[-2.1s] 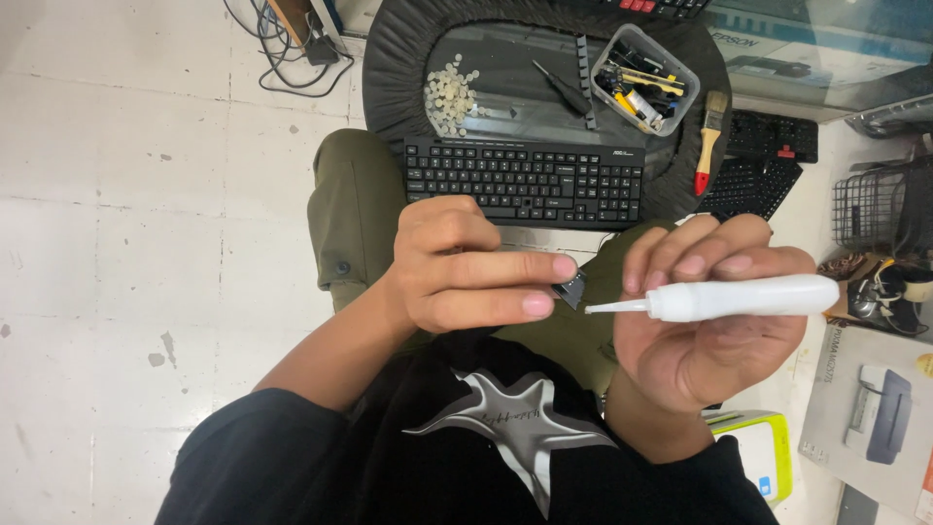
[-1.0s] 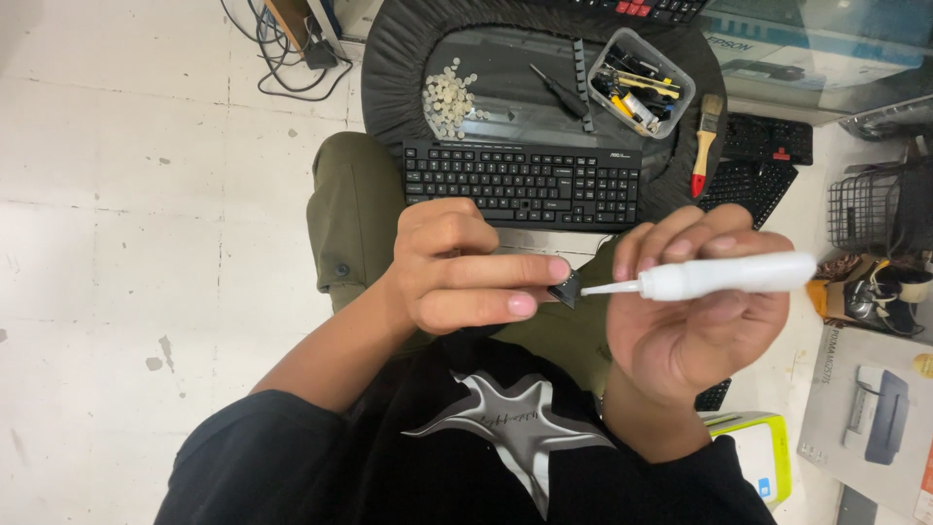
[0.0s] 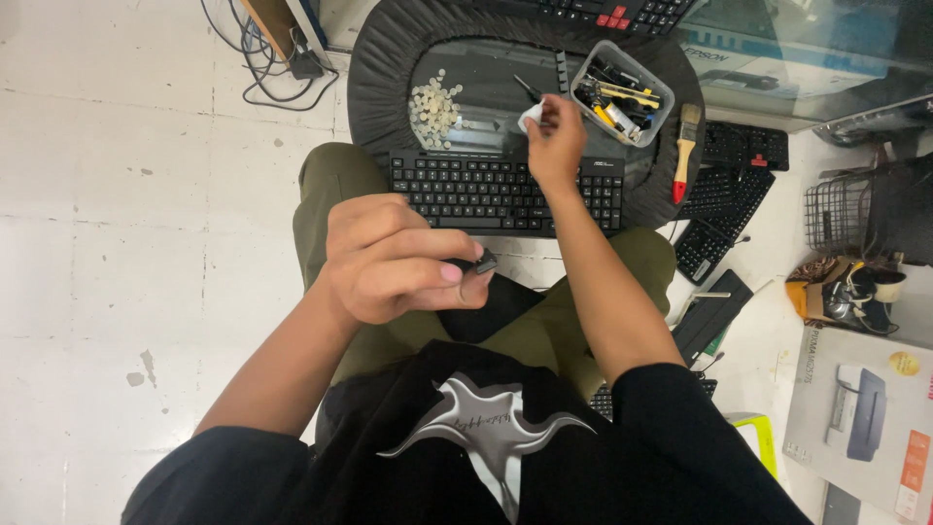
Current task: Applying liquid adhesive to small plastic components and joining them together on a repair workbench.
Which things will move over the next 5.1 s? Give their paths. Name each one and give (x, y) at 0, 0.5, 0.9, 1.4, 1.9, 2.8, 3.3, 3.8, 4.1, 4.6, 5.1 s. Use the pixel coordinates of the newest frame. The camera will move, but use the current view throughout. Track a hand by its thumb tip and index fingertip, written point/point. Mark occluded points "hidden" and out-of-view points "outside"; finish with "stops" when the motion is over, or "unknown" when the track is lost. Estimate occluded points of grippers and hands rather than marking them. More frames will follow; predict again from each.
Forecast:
black keycap: (483, 261) (461, 244) (462, 249) (473, 271) (528, 329) (559, 355) (564, 356) (571, 364) (573, 368) stops
tiny black plastic piece: hidden hidden hidden (492, 125) (578, 322) (574, 343) (575, 345) (582, 351) (583, 355) stops
white glue bottle cap: hidden hidden hidden hidden (401, 213) (430, 227) (435, 232) (443, 236) (444, 237) stops
left hand: (489, 280)/(449, 266) (472, 249)/(429, 248) (469, 254)/(429, 255) (478, 279)/(444, 288) (480, 379)/(489, 388) (513, 377)/(519, 414) (536, 344)/(527, 418) (538, 350)/(530, 420) (537, 351)/(527, 419) (540, 362)/(531, 422) (545, 349)/(530, 423)
right hand: (527, 118)/(544, 98) (519, 134)/(537, 121) (495, 128)/(500, 123) (495, 128)/(496, 125) (581, 333)/(591, 318) (586, 353)/(587, 346) (583, 352)/(588, 349) (590, 365)/(599, 355) (605, 377)/(600, 361) (611, 382)/(605, 363) (610, 380)/(608, 362)

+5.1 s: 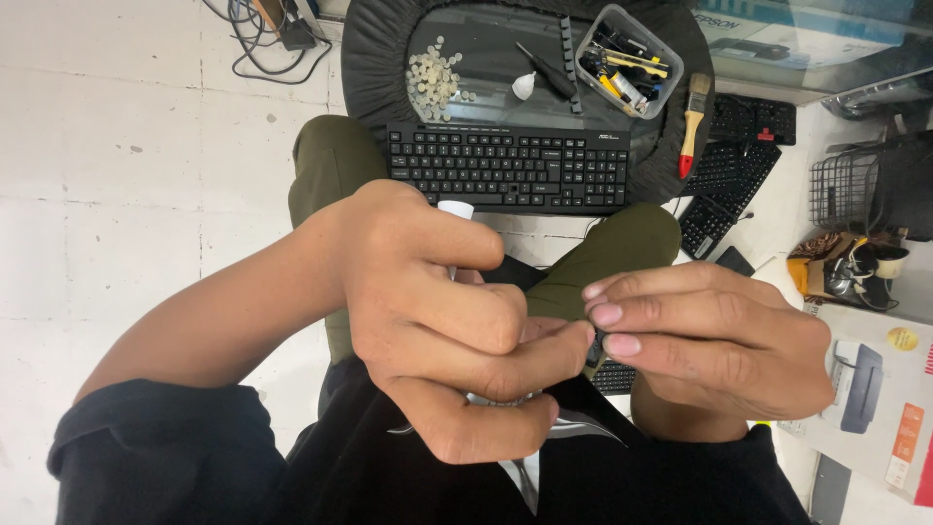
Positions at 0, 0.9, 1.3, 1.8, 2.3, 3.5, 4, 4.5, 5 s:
black keycap: (593, 350) (599, 343) (573, 305) (574, 319) (582, 338) (594, 344) stops
tiny black plastic piece: (599, 335) (607, 330) (591, 307) (600, 333) (605, 334) hidden hidden hidden hidden
white glue bottle cap: (455, 210) (458, 203) (453, 187) (458, 204) (462, 207) (454, 218) (459, 218) stops
left hand: (558, 327)/(541, 405) (566, 322)/(557, 403) (541, 320)/(559, 325) (548, 325)/(574, 321) (559, 329)/(583, 335) (565, 338)/(586, 355) (567, 341)/(591, 350) stops
right hand: (621, 359)/(620, 340) (624, 340)/(624, 331) (592, 319)/(608, 299) (594, 339)/(612, 325) (604, 357)/(621, 339) (586, 356)/(613, 347) stops

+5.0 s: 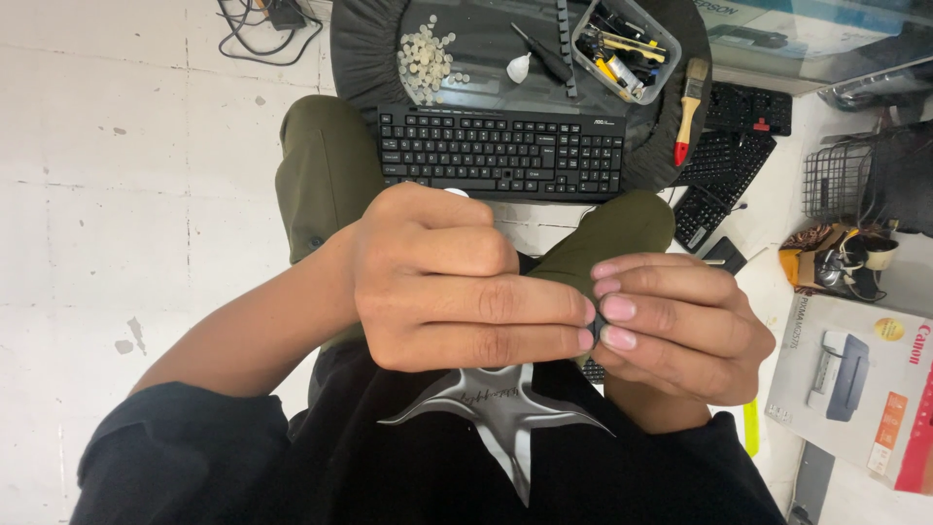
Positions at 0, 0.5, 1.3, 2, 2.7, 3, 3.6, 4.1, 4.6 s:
left hand: (558, 319)/(590, 331) (556, 320)/(592, 329) (564, 315)/(600, 313) (560, 308)/(605, 308) (554, 320)/(606, 329) (555, 327)/(609, 331) (552, 317)/(612, 318) (560, 315)/(611, 321) (573, 319)/(613, 331)
right hand: (588, 335)/(610, 330) (585, 340)/(613, 335) (590, 335)/(612, 325) (602, 342)/(620, 317) (590, 344)/(618, 332) (598, 344)/(626, 333) (598, 340)/(623, 325) (601, 326)/(624, 324) (602, 332)/(631, 331)

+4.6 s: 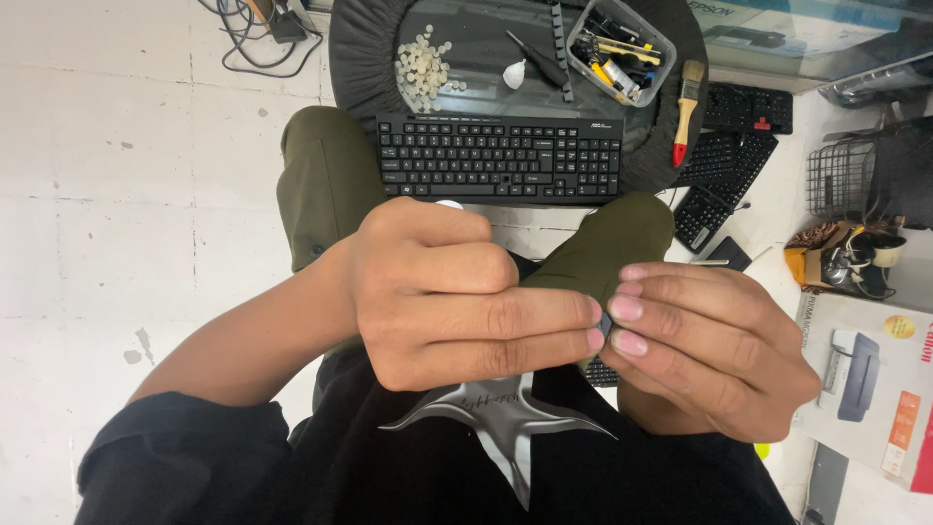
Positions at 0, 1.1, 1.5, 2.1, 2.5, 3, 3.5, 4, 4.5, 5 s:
right hand: (596, 332)/(624, 331) (606, 346)/(619, 340) stops

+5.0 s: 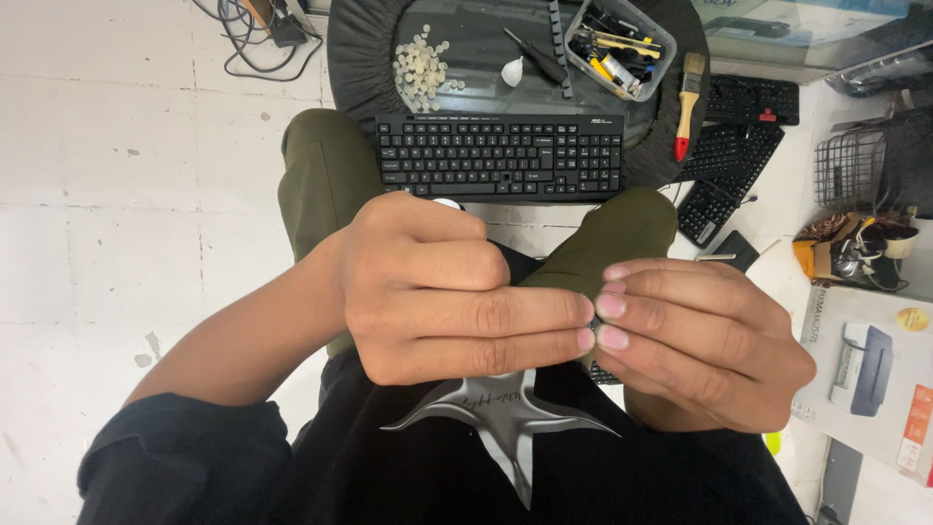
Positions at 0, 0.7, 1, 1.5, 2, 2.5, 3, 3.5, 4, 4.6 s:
black keycap: (595, 322) (593, 330) (593, 330) (596, 339) (596, 340) (596, 343) (602, 353) (606, 358) (603, 327) (608, 262)
left hand: (546, 319)/(594, 327) (556, 322)/(595, 336) (551, 321)/(593, 334) (560, 327)/(594, 345) (561, 328)/(595, 346) (561, 328)/(594, 351) (569, 341)/(600, 362) (579, 349)/(602, 368) (578, 323)/(593, 333) (571, 274)/(577, 243)
right hand: (599, 342)/(610, 328) (598, 348)/(608, 335) (599, 347)/(610, 333) (609, 354)/(608, 345) (613, 351)/(619, 346) (612, 358)/(611, 349) (612, 366)/(664, 380) (614, 364)/(669, 381) (587, 354)/(649, 313) (594, 283)/(670, 247)

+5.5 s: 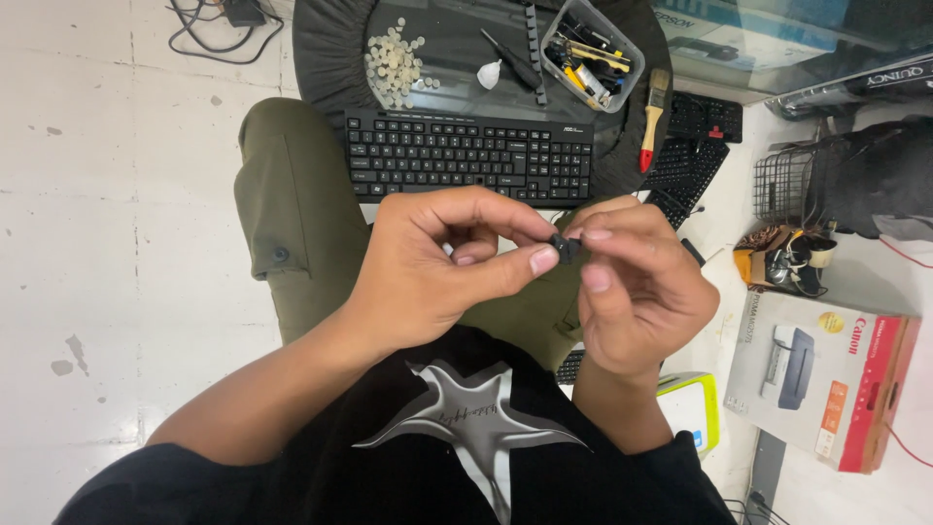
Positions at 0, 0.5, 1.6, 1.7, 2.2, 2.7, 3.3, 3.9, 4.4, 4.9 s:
black keycap: (564, 249) (574, 259) (577, 274) (576, 274) (577, 274) (572, 271) (573, 270) (568, 268) (571, 270) (582, 295)
left hand: (551, 256)/(550, 234) (553, 268)/(561, 239) (561, 286)/(566, 259) (561, 286)/(565, 259) (564, 285)/(566, 261) (560, 282)/(562, 258) (562, 284)/(564, 257) (558, 284)/(561, 256) (561, 282)/(561, 258) (568, 309)/(571, 276)
right hand: (593, 265)/(593, 237) (598, 265)/(602, 247) (598, 279)/(601, 263) (596, 279)/(600, 264) (594, 278)/(600, 264) (592, 276)/(596, 262) (591, 274)/(596, 260) (585, 271)/(591, 257) (585, 273)/(593, 260) (595, 308)/(601, 286)

